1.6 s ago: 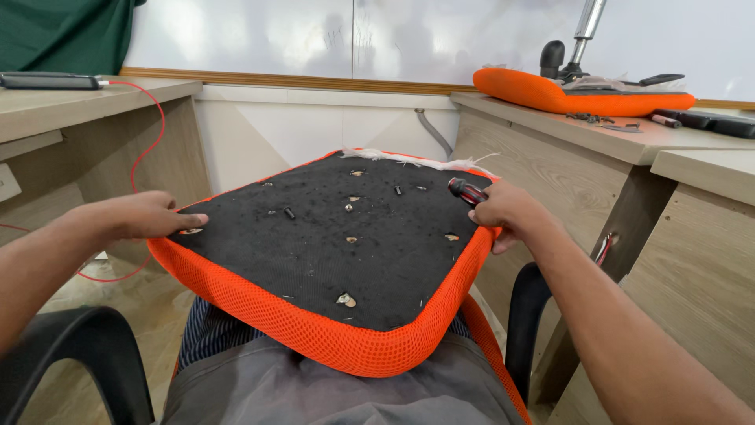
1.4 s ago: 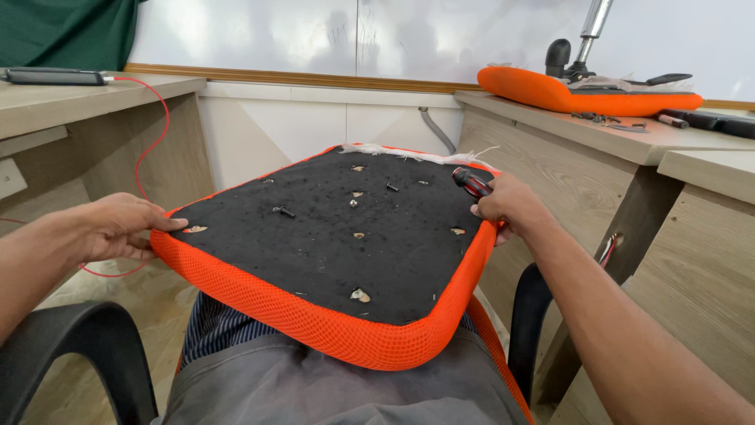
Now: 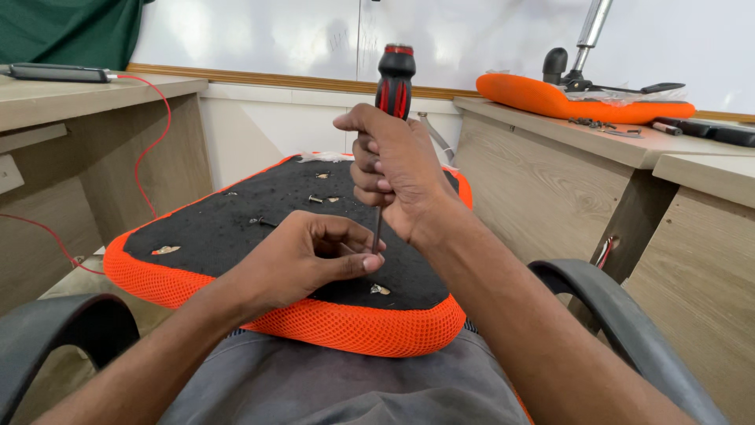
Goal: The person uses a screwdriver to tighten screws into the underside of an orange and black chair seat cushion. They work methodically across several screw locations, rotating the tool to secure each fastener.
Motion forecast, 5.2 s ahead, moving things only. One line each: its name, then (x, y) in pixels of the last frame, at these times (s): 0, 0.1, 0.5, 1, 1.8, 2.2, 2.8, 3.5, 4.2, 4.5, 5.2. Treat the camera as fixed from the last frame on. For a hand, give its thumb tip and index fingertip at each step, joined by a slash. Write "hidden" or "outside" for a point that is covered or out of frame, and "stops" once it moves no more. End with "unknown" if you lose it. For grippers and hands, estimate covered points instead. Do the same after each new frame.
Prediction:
red and black screwdriver: (388, 153) (388, 163) (388, 171) (388, 175) (388, 179) (391, 181) (388, 180) (390, 184) (386, 180) stops
left hand: (374, 265)/(378, 257) (380, 260)/(387, 254) (382, 266)/(387, 267) (382, 268)/(387, 268) (380, 278)/(383, 276) (379, 280)/(382, 272) (378, 256)/(390, 252) (383, 273)/(387, 266) (378, 275)/(379, 272) (378, 267)/(378, 266) (377, 271)/(376, 273)
right hand: (346, 118)/(385, 142) (343, 130)/(387, 153) (342, 140)/(396, 161) (344, 111)/(372, 138) (337, 113)/(386, 148) (390, 60)/(366, 119) (386, 128)/(377, 121) (387, 145)/(374, 141) (386, 166)/(370, 135) stops

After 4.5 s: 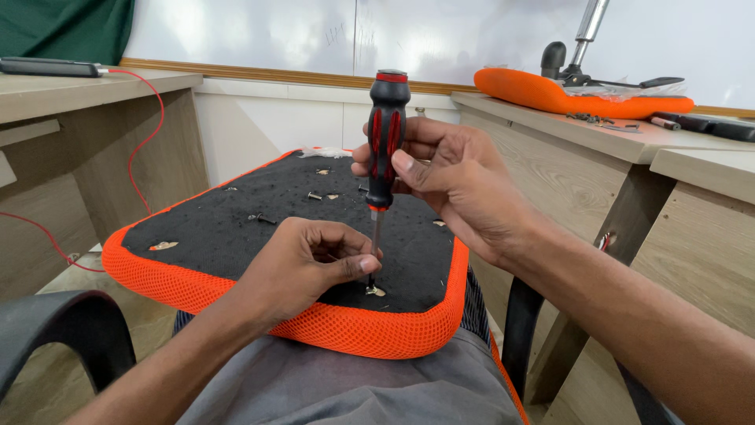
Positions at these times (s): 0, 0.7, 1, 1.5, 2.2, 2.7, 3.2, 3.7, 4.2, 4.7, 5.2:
red and black screwdriver: (381, 175) (380, 176) (378, 174) (379, 174) (382, 174) (380, 173) (395, 174) (398, 174) (380, 170) (389, 170) (376, 168)
left hand: (375, 265)/(376, 264) (374, 269)/(373, 270) (374, 268)/(373, 268) (373, 268)/(372, 267) (373, 270)/(373, 268) (375, 266)/(383, 258) (383, 267)/(375, 265) (385, 259)/(379, 258) (384, 249)/(384, 249) (381, 245)/(381, 243) (376, 239)/(386, 235)
right hand: (389, 161)/(369, 136) (386, 158)/(370, 136) (381, 163)/(364, 141) (395, 160)/(376, 133) (385, 158)/(385, 114) (396, 167)/(379, 121) (384, 150)/(367, 134) (358, 145)/(355, 137) (353, 135)/(351, 138) (357, 150)/(355, 153) (361, 159)/(358, 155)

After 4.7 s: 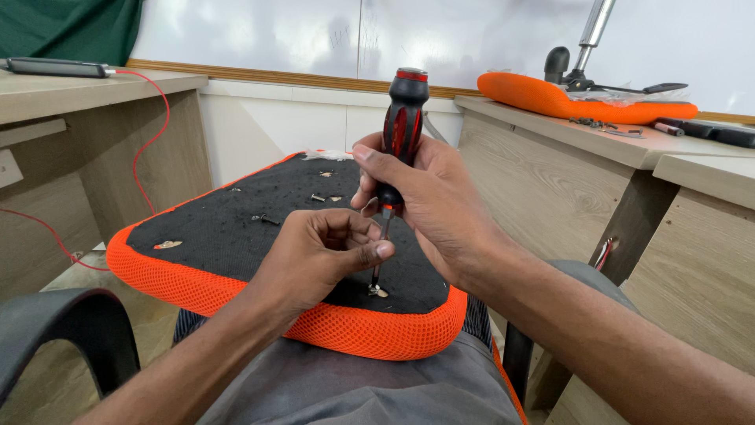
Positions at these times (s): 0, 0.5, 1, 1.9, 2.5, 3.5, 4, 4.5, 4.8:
red and black screwdriver: (394, 174) (381, 171) (377, 172) (384, 170) (387, 172) (381, 169) (386, 170) stops
right hand: (363, 153)/(360, 156) (367, 162)/(364, 158) (377, 147)/(359, 128) (384, 129)/(374, 129) (395, 149)/(382, 143) (396, 146)/(362, 138) (404, 142)/(366, 137) (404, 142)/(366, 137) (394, 150)/(367, 137)

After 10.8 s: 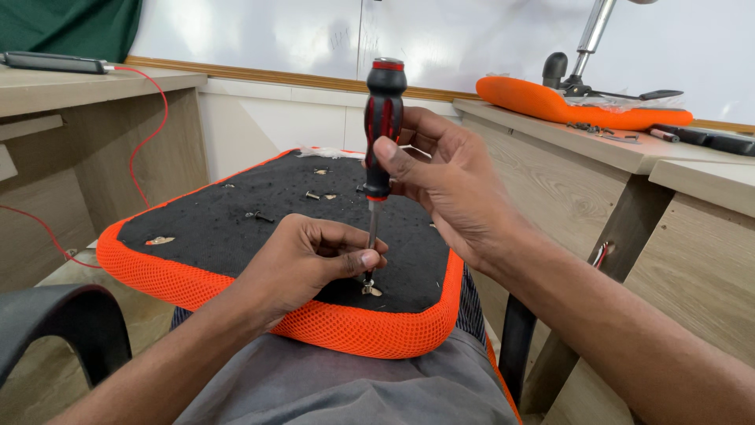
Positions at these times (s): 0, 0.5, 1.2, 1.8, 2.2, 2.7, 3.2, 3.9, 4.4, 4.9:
right hand: (380, 148)/(372, 122) (385, 149)/(369, 128) (381, 153)/(374, 133) (389, 147)/(371, 131) (384, 151)/(366, 129) (378, 154)/(363, 135) (387, 146)/(367, 129) stops

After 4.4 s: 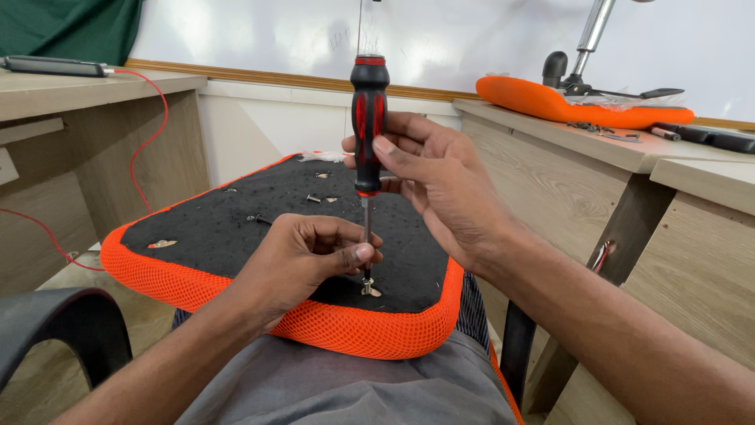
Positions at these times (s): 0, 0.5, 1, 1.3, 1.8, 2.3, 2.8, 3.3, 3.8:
red and black screwdriver: (368, 164) (371, 164) (382, 163) (389, 160) (400, 157) (388, 157) stops
small metal screw: (368, 283) (368, 283) (369, 280) (370, 276) (380, 261) stops
left hand: (367, 251)/(378, 244) (368, 250)/(379, 246) (377, 250)/(375, 245) (380, 245)/(378, 238) (389, 232)/(388, 231) (387, 237)/(385, 240) (388, 239)/(389, 243) (389, 239)/(388, 239) (390, 234)/(391, 236)
right hand: (378, 145)/(363, 126) (367, 147)/(367, 124) (388, 140)/(377, 129) (395, 140)/(387, 127) (403, 137)/(395, 127) (389, 146)/(375, 129) (375, 148)/(371, 129) (384, 140)/(378, 118) (384, 141)/(384, 108)

